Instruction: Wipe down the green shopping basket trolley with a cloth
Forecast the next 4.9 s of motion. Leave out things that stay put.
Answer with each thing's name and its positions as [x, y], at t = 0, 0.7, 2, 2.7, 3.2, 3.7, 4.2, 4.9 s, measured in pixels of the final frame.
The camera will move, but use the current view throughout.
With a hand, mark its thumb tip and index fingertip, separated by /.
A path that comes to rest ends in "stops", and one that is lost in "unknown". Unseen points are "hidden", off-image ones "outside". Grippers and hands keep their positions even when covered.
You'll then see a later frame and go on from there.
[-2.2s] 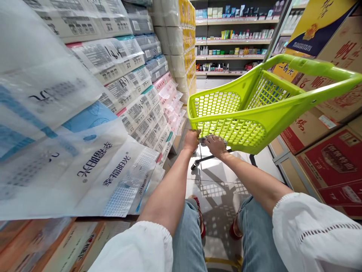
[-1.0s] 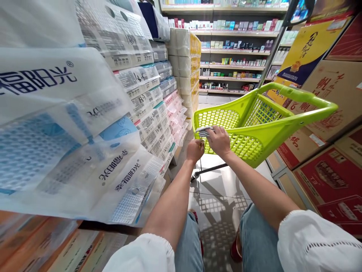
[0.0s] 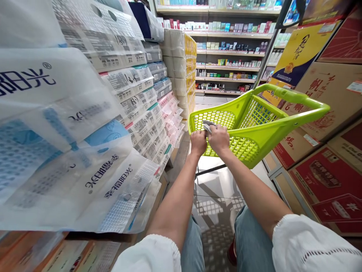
green shopping trolley: [244, 128] [242, 128] [244, 125] [243, 122] [239, 122] [239, 124] [234, 125] [230, 125]
grey striped cloth: [209, 127] [207, 129] [222, 127] [225, 127] [233, 127] [253, 123] [253, 121] [249, 122]
left hand: [204, 136]/[206, 136] [204, 134]/[205, 136] [219, 132]/[220, 135] [218, 132]/[218, 136] [227, 130]/[227, 133] [230, 129]/[229, 135] [225, 129]/[224, 135] [220, 128]/[218, 134]
right hand: [211, 131]/[212, 129] [209, 133]/[208, 128] [225, 131]/[224, 129] [230, 130]/[228, 129] [236, 131]/[233, 126] [256, 127]/[248, 123] [255, 126]/[248, 122] [251, 126]/[244, 122]

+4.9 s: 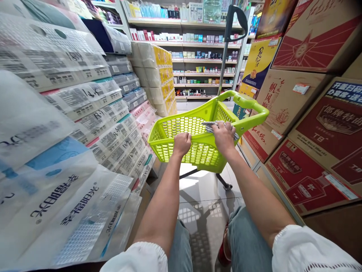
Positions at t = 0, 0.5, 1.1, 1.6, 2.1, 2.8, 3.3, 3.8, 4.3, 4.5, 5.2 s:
grey striped cloth: [215, 127] [221, 122] [216, 124] [210, 127] [210, 139] [210, 138] [210, 137] [215, 135] [215, 142] [215, 135] [214, 138]
left hand: [192, 135]/[192, 140] [203, 131]/[203, 136] [203, 131]/[203, 136] [202, 131]/[202, 135] [202, 131]/[202, 137] [202, 132]/[204, 135] [201, 132]/[202, 135] [209, 127]/[210, 132] stops
right hand: [217, 130]/[212, 127] [222, 128]/[218, 122] [219, 129]/[215, 124] [212, 133]/[209, 127] [206, 145]/[203, 143] [205, 144]/[202, 141] [206, 143]/[203, 140] [211, 140]/[208, 137] [212, 144]/[209, 144] [212, 139]/[210, 137] [211, 143]/[208, 141]

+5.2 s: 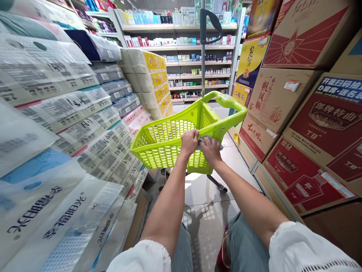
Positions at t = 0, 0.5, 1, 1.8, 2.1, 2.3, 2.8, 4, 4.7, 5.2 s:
green shopping trolley: [184, 133] [182, 135] [183, 136] [181, 136] [180, 136] [179, 138] [176, 141] [184, 138] [180, 135] [179, 136]
grey striped cloth: [205, 141] [207, 124] [222, 121] [217, 124] [224, 122] [220, 125] [230, 122] [242, 124] [221, 133] [216, 129]
left hand: [197, 131]/[198, 136] [204, 129]/[206, 133] [207, 129]/[208, 133] [205, 130]/[206, 134] [204, 129]/[204, 135] [203, 128]/[203, 133] [217, 125]/[218, 127] [221, 125]/[221, 127] [212, 122]/[217, 129] [209, 122]/[212, 131]
right hand: [202, 147]/[199, 144] [210, 131]/[207, 124] [224, 128]/[221, 121] [219, 131]/[215, 124] [227, 128]/[223, 120] [221, 131]/[218, 123] [236, 125]/[231, 117] [245, 120]/[238, 113] [222, 127]/[217, 121] [219, 129]/[215, 122]

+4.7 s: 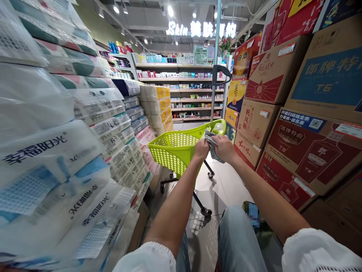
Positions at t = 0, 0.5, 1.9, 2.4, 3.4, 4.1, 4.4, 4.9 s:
green shopping trolley: [186, 148] [185, 149] [188, 152] [191, 150] stops
grey striped cloth: [214, 146] [210, 144] [202, 145] [207, 138] [198, 140] [201, 141] [194, 145] [203, 134]
left hand: [208, 139]/[211, 144] [206, 139]/[208, 145] [189, 140]/[189, 147] [192, 139]/[191, 146] [188, 141]/[186, 147] [181, 142]/[179, 149] [187, 138]/[184, 143] [187, 137]/[185, 143]
right hand: [214, 142]/[211, 138] [212, 143]/[209, 139] [199, 139]/[196, 132] [205, 133]/[204, 132] [198, 137]/[197, 138] [199, 135]/[200, 135] [190, 137]/[190, 135] [202, 133]/[202, 134]

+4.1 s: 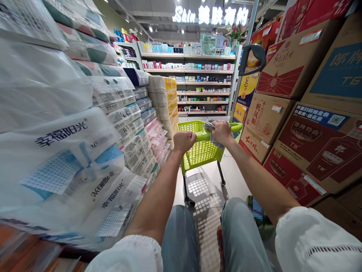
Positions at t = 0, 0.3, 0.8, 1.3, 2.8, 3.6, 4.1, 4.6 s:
green shopping trolley: [204, 144] [202, 144] [202, 143] [202, 142] [195, 142] stops
grey striped cloth: [213, 133] [206, 137] [215, 127] [215, 128] [212, 139] [224, 135] stops
left hand: [193, 133]/[190, 141] [199, 130]/[195, 135] [199, 128]/[196, 135] [197, 128]/[194, 135] [208, 126]/[206, 130] [205, 128]/[204, 133] stops
right hand: [211, 127]/[211, 128] [203, 129]/[202, 126] [215, 125]/[213, 126] [215, 126]/[213, 127] [210, 130]/[211, 130] [223, 127]/[222, 127] [223, 128]/[220, 128] [220, 127]/[217, 127]

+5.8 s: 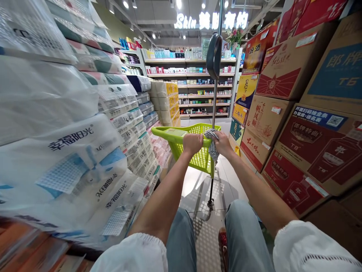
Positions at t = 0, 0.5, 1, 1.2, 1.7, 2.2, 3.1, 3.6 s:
green shopping trolley: [191, 147] [194, 146] [194, 145] [196, 145] [198, 146] [205, 145] [217, 148] [223, 150]
grey striped cloth: [213, 144] [213, 142] [209, 144] [201, 145] [207, 144] [198, 148] [202, 143] [196, 129]
left hand: [203, 134]/[199, 142] [202, 134]/[199, 142] [199, 134]/[196, 142] [199, 136]/[196, 141] [195, 134]/[192, 143] [195, 132]/[193, 140] [193, 127]/[194, 128] [191, 124]/[194, 126]
right hand: [213, 136]/[210, 134] [213, 135]/[210, 134] [209, 136]/[208, 135] [202, 140]/[201, 138] [208, 138]/[206, 136] [200, 142]/[198, 140] [203, 132]/[203, 131] [196, 117]/[197, 117]

